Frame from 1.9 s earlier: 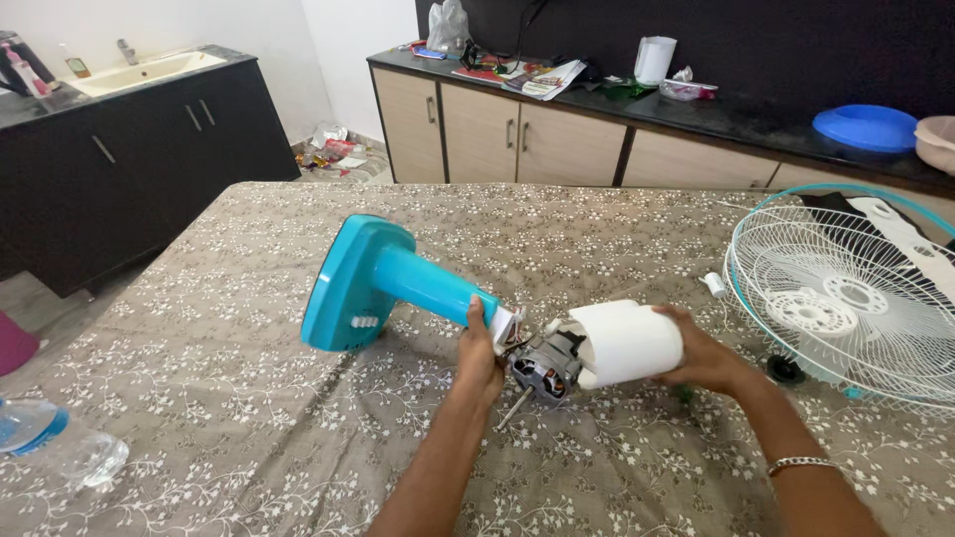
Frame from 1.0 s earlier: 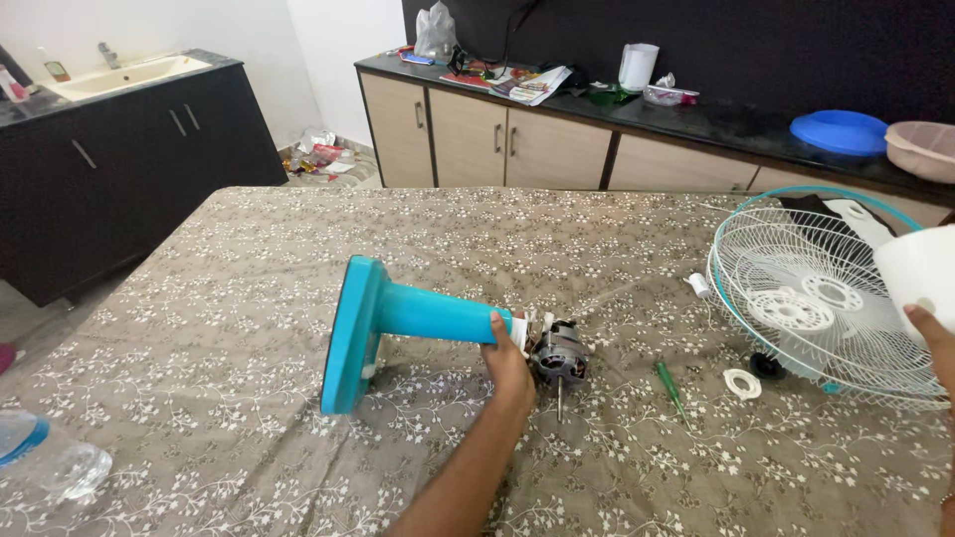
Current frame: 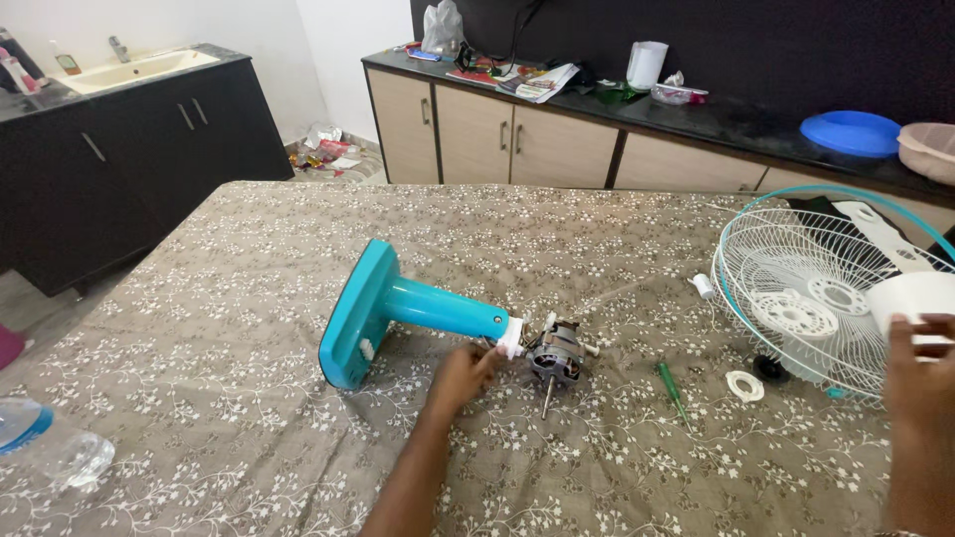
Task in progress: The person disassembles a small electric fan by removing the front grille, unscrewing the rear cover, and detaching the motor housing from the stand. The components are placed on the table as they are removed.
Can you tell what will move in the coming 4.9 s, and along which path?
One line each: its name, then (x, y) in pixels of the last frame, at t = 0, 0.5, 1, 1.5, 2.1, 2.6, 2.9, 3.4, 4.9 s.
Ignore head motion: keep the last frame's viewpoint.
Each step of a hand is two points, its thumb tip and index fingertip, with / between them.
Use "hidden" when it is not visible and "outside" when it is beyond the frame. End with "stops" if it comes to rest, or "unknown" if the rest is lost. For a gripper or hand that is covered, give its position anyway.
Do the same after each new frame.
turquoise fan stand with motor: (440, 310) (440, 312) (442, 307) (442, 306) (442, 306) (445, 309) (440, 310) (444, 308) (419, 323)
green-handled screwdriver: (673, 392) (676, 394) (667, 395) (665, 398) (656, 381) (673, 370) (636, 372) (608, 345) (590, 367)
small white plastic pin: (591, 349) (591, 353) (591, 348) (592, 344) (590, 342) (592, 343) (590, 343) (590, 342) (572, 362)
left hand: (502, 353)/(493, 365) (538, 392)/(550, 377) (545, 387)/(552, 376) (506, 369)/(502, 364) (479, 329)/(486, 334) (487, 321)/(485, 314) (482, 319)/(482, 311) (476, 315)/(479, 313) (565, 348)/(550, 336)
right hand: (882, 328)/(896, 343) (662, 387)/(675, 378) (656, 387)/(667, 378) (661, 379)/(674, 376) (653, 394)/(660, 380) (669, 378)/(673, 356) (633, 380)/(627, 365) (597, 355)/(604, 342) (584, 374)/(582, 358)

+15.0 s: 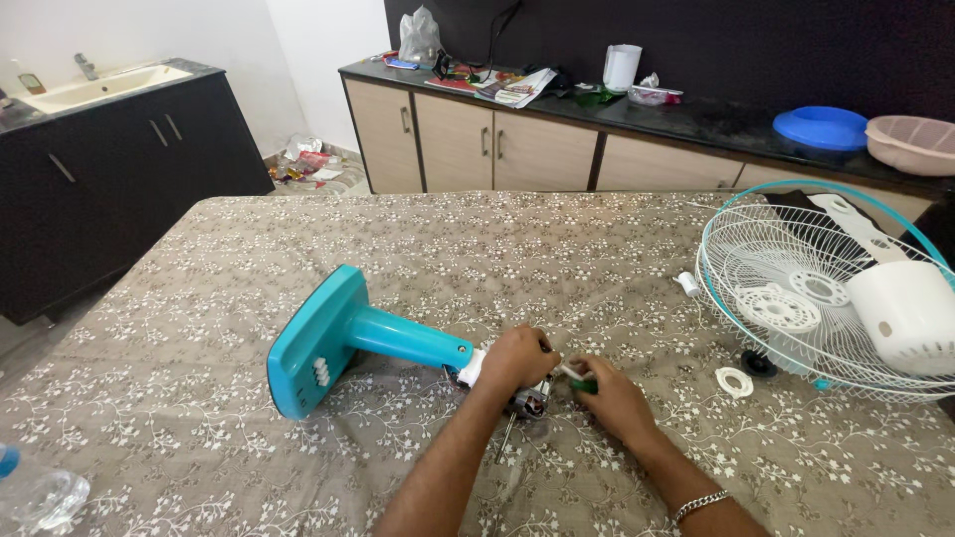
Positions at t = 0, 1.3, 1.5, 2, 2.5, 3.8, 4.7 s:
turquoise fan stand with motor: (401, 339) (402, 338) (402, 338) (402, 338) (403, 340) (438, 352) (450, 358)
green-handled screwdriver: (580, 385) (708, 370) (678, 373) (588, 380) (549, 383) (614, 363) (624, 390)
small white plastic pin: (570, 371) hidden hidden (706, 377) stops
left hand: (555, 357)/(542, 350) (546, 329)/(544, 312) (496, 308)/(497, 296) (390, 354)/(384, 358) (431, 341)/(436, 337) (461, 342)/(450, 343) (478, 349)/(453, 352)
right hand: (575, 389)/(575, 362) (689, 372)/(699, 365) (656, 375)/(664, 374) (557, 402)/(569, 379) (517, 426)/(539, 356) (610, 356)/(597, 358) (622, 359)/(604, 377)

